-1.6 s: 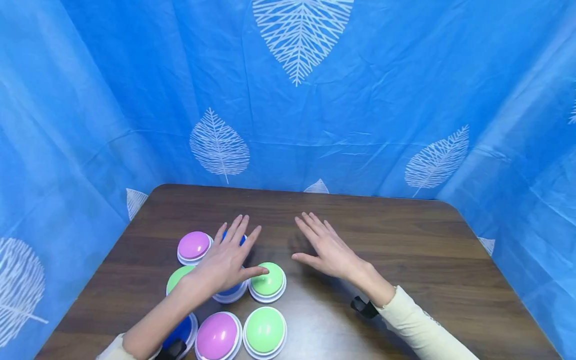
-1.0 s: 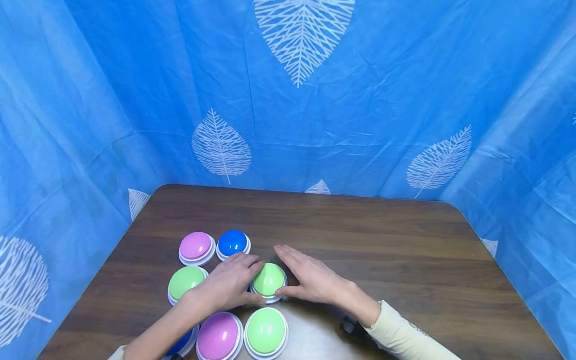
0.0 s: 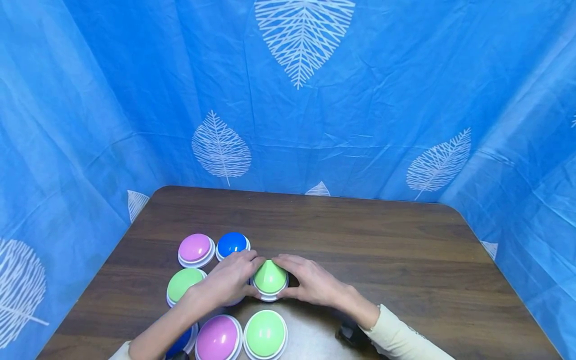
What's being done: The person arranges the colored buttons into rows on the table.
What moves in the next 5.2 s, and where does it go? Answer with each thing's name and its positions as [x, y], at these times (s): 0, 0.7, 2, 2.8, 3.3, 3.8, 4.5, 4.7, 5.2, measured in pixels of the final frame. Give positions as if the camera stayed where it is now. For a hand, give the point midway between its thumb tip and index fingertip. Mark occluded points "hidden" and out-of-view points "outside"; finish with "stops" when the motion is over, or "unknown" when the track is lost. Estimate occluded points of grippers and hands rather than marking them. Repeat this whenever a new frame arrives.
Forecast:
green button with white base: [269, 279] [279, 243] [278, 247] stops
green button with white base: [265, 335] [265, 335] [265, 335] [265, 335] [265, 335] [269, 333] [274, 325] [280, 315] [299, 278]
left hand: [265, 280] [275, 245] [274, 251] [275, 270] [278, 324] [268, 334] [271, 323] [280, 316] [297, 280]
right hand: [275, 279] [286, 243] [284, 246] [278, 275] [280, 334] [275, 337] [279, 325] [285, 313] [306, 279]

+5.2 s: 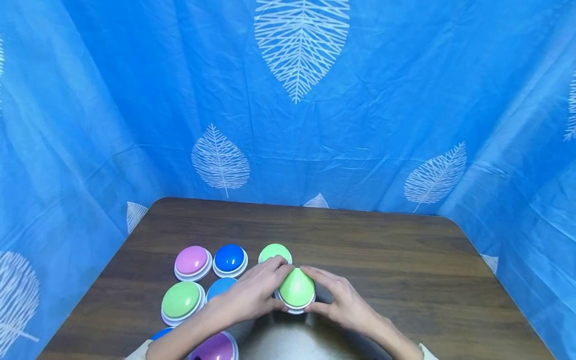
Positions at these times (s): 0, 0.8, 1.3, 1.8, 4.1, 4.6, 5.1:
green button with white base: [296, 290] [312, 261] [311, 262] [310, 262] [307, 266] stops
left hand: [294, 292] [310, 261] stops
right hand: [304, 291] [319, 258] [317, 261] [315, 262] [226, 347] [221, 353] [221, 349]

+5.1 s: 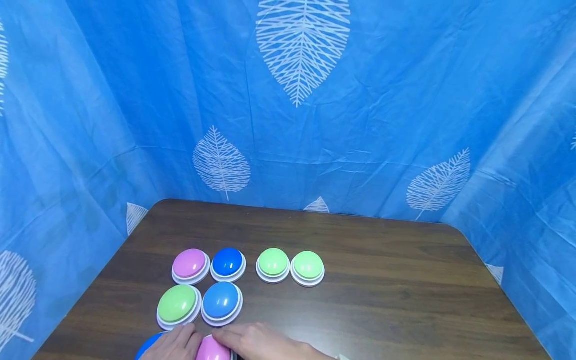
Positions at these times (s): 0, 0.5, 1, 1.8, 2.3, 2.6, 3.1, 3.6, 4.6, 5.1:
pink button with white base: [214, 350] [244, 326] [291, 288] [347, 270] [345, 269] [342, 269] [339, 269] [338, 269] [333, 273] [333, 273]
left hand: outside [244, 330] [290, 291] [346, 272] [343, 272] [340, 273] [338, 273] [336, 272] [237, 262] [226, 265]
right hand: [216, 354] [251, 324] [301, 288] [357, 271] [355, 269] [352, 270] [350, 270] [349, 270] [259, 261] [232, 261]

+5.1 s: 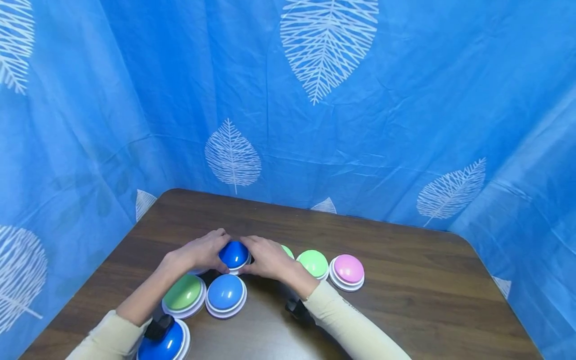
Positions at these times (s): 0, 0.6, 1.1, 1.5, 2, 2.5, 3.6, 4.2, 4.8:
dark blue button with white base: [234, 256] [233, 256] [251, 247] [286, 246] [335, 253] [376, 269] [386, 282] stops
left hand: [233, 259] [232, 259] [250, 249] [285, 248] [333, 254] [375, 270] [383, 284] [383, 285] [332, 271]
right hand: [239, 256] [236, 257] [256, 247] [292, 246] [343, 254] [384, 271] [392, 285] [388, 282] [339, 266]

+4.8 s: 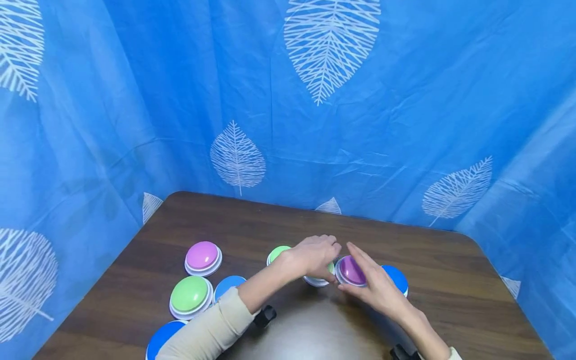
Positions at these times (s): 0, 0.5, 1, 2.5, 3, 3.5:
light blue button with white base: [229, 290] [229, 290] [236, 297] [280, 305] [283, 303] [284, 302]
left hand: [338, 271] [264, 283] [230, 303] [278, 304] [282, 301] [281, 301]
right hand: [345, 266] [285, 276] [245, 299] [286, 305] [289, 303] [290, 302]

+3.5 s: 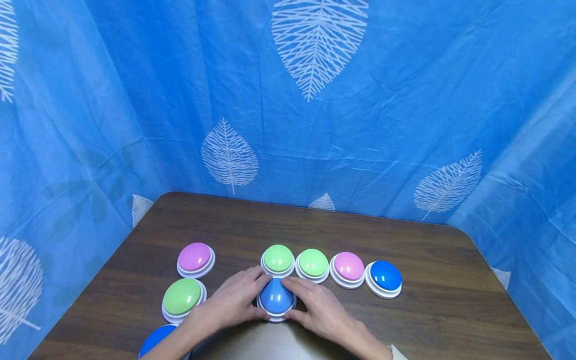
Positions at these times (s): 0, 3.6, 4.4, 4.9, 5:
dark blue button with white base: [157, 340] [173, 339] [277, 308] [319, 307] [323, 306]
right hand: [284, 299] [181, 338] [286, 308] [326, 309] [329, 309]

